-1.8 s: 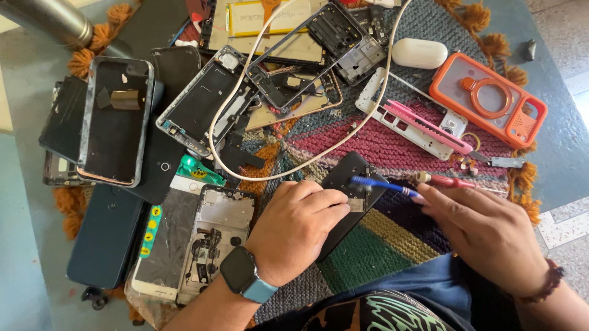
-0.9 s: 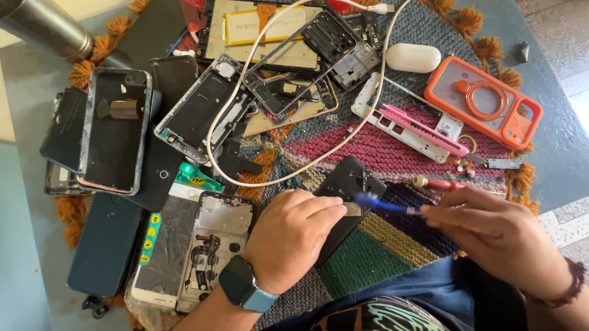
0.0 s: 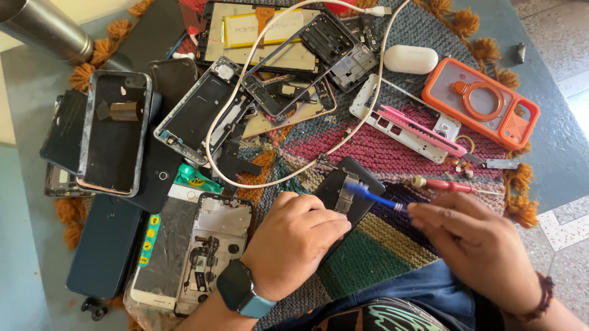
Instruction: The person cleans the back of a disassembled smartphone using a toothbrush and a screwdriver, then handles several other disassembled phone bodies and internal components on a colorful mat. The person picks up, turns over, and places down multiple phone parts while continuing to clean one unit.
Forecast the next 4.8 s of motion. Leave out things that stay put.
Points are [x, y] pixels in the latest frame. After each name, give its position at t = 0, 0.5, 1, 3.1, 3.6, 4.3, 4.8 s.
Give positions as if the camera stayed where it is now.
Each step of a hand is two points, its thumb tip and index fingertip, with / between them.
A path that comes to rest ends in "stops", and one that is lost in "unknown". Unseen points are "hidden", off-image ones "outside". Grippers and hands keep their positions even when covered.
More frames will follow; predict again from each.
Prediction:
blue and pink toothbrush: [404, 209] [407, 204] [405, 205] [389, 190] [391, 198] [391, 219] [393, 212]
right hand: [423, 227]/[415, 212] [429, 222]/[418, 207] [430, 224]/[418, 210] [443, 21]/[448, 17] [418, 218]/[398, 194] [428, 233]/[392, 207] [426, 230]/[397, 206]

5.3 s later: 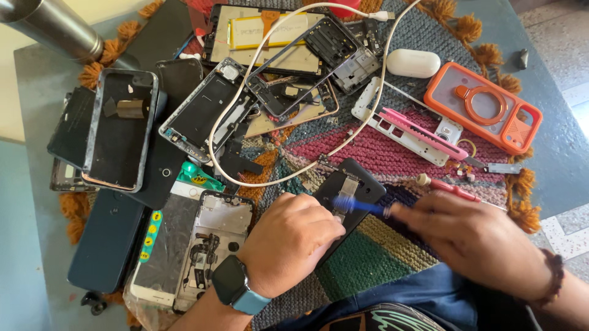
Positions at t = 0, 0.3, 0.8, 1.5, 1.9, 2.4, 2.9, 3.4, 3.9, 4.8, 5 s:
blue and pink toothbrush: [391, 211] [398, 196] [399, 196] [389, 220] [399, 203] [399, 203] [455, 154] stops
red-handled screwdriver: [460, 193] [460, 193] [460, 193] [460, 193] [460, 193] [460, 193] [460, 193] [455, 178] [485, 229] [399, 245] [398, 243]
left hand: [332, 237]/[340, 233] [331, 237]/[339, 233] [334, 236]/[340, 231] [333, 237]/[340, 233] [335, 236]/[342, 230] [337, 236]/[343, 230] [341, 231]/[342, 214] [338, 232]/[341, 210] [337, 231]/[342, 213] [334, 230]/[338, 208] [334, 228]/[338, 208]
right hand: [426, 229]/[391, 203] [420, 222]/[398, 196] [424, 223]/[400, 198] [423, 236]/[393, 208] [429, 231]/[400, 208] [430, 232]/[398, 207] [469, 171]/[469, 151] [447, 200]/[447, 172] [466, 219]/[475, 213] [380, 242]/[391, 241] [380, 241]/[390, 240]

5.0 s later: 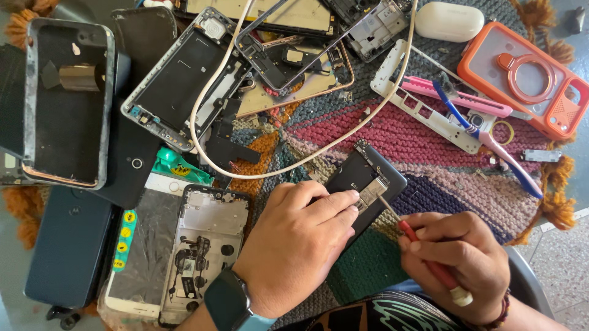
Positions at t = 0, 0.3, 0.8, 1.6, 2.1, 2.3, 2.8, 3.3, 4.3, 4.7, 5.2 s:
red-handled screwdriver: [425, 252] [422, 251] [423, 248] [425, 246] [426, 250] [426, 249] [424, 248] [415, 247] [533, 150] [458, 185] [421, 169]
small circuit board with metal shields: [371, 193] [371, 193] [370, 192] [370, 193] [370, 194] [371, 195] [371, 194] [368, 195] [369, 211] [365, 211] [356, 200]
left hand: [353, 237]/[356, 213] [351, 236]/[355, 213] [351, 237]/[355, 213] [351, 237]/[355, 214] [351, 237]/[355, 214] [351, 237]/[355, 214] [351, 237]/[354, 214] [350, 234]/[354, 215] [352, 246]/[362, 213] [349, 233]/[356, 212] [341, 229]/[351, 204]
right hand: [400, 246]/[416, 248] [399, 244]/[414, 247] [397, 243]/[412, 244] [399, 242]/[414, 244] [400, 243]/[415, 244] [401, 243]/[417, 245] [398, 243]/[414, 246] [392, 242]/[405, 241] [515, 167]/[536, 155] [444, 189]/[462, 169] [376, 221]/[370, 191]

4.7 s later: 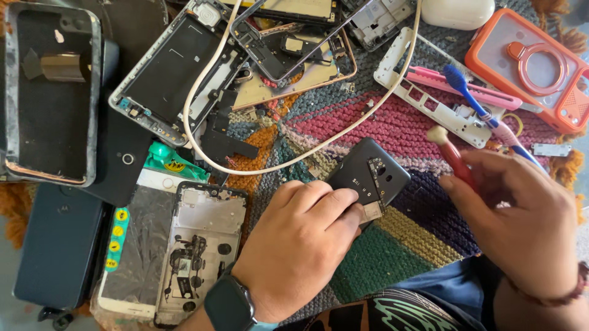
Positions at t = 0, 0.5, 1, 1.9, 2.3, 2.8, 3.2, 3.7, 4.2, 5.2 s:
blue and pink toothbrush: [503, 132] [503, 132] [506, 134] [531, 162] [509, 122] stops
red-handled screwdriver: [467, 179] [430, 164] [430, 164] [430, 164] [430, 164] [453, 217] [450, 217] [445, 219] [444, 216] [439, 217]
small circuit board with metal shields: [372, 209] [361, 197] [363, 197] [365, 192] [366, 180] [364, 188] stops
right hand: [452, 184]/[471, 163] [382, 217]/[376, 187] [514, 160]/[539, 143] [479, 175]/[481, 192] [450, 177]/[469, 151] [416, 211]/[438, 210] [411, 209]/[416, 208] [395, 205]/[415, 209] [394, 202]/[416, 206] [391, 202]/[414, 203]

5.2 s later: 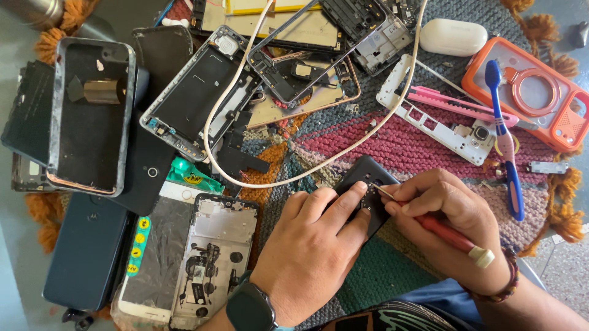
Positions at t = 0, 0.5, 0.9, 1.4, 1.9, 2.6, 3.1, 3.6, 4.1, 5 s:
red-handled screwdriver: [434, 226] [436, 227] [436, 228] [435, 227] [433, 224] [430, 228] [440, 270] [456, 272] [403, 255] [481, 105]
black phone back cover: [356, 204] [357, 204] [357, 204] [356, 205] [355, 205] [356, 205] [367, 202] [366, 237] [356, 229] [416, 117]
small circuit board with metal shields: [366, 199] [367, 199] [367, 199] [367, 198] [366, 198] [366, 198] [372, 196] [350, 236] [346, 224] [403, 109]
silver phone chassis with black patches: [214, 260] [214, 260] [214, 260] [214, 260] [214, 260] [214, 260] [214, 260] [244, 240] [233, 264] [372, 248]
left hand: [359, 240]/[365, 213] [359, 241]/[366, 213] [357, 241]/[365, 212] [356, 241]/[365, 211] [356, 240]/[365, 209] [355, 242]/[364, 211] [371, 242]/[366, 212] [296, 262]/[261, 211] [261, 289]/[207, 229] [367, 283]/[370, 206]
right hand: [389, 212]/[410, 213] [391, 214]/[410, 215] [390, 213]/[411, 215] [388, 213]/[410, 215] [389, 209]/[408, 212] [387, 214]/[406, 218] [403, 240]/[380, 217] [403, 268]/[358, 199] [405, 275]/[348, 200] [421, 161]/[442, 81]

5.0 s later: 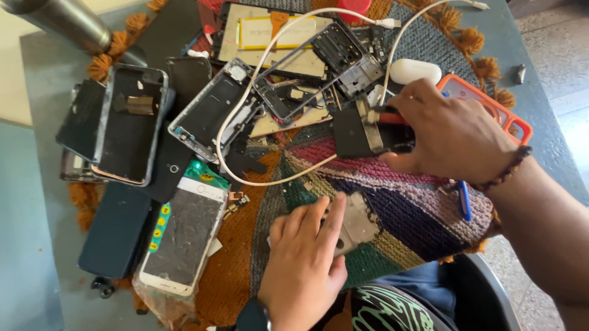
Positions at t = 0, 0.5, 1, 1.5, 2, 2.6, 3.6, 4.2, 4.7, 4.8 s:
red-handled screwdriver: [396, 119] [451, 186] [396, 180] [397, 173] stops
silver phone chassis with black patches: [339, 228] [324, 222] [327, 222] [325, 220] [323, 218] [325, 222] [325, 228] [319, 233] [322, 228] [322, 229]
dark phone frame with camera section: [309, 74] [309, 74] [309, 74] [295, 72] [319, 177] [328, 213] [334, 220] [328, 224] [329, 218] [329, 218]
left hand: [335, 258]/[336, 193] [312, 267]/[286, 212] [307, 267]/[282, 219] [305, 266]/[291, 226] [314, 279]/[252, 225] [319, 261]/[298, 214] [319, 266]/[298, 212] [313, 273]/[292, 217] [274, 249]/[258, 214] [272, 251]/[260, 217]
right hand: [381, 163]/[396, 104] [422, 194]/[431, 176] [392, 186]/[397, 162] [350, 76]/[341, 66] [392, 156]/[380, 147] [398, 190]/[390, 170] [366, 238]/[361, 182] [374, 223]/[360, 183] [382, 216]/[368, 172] [382, 213]/[369, 171]

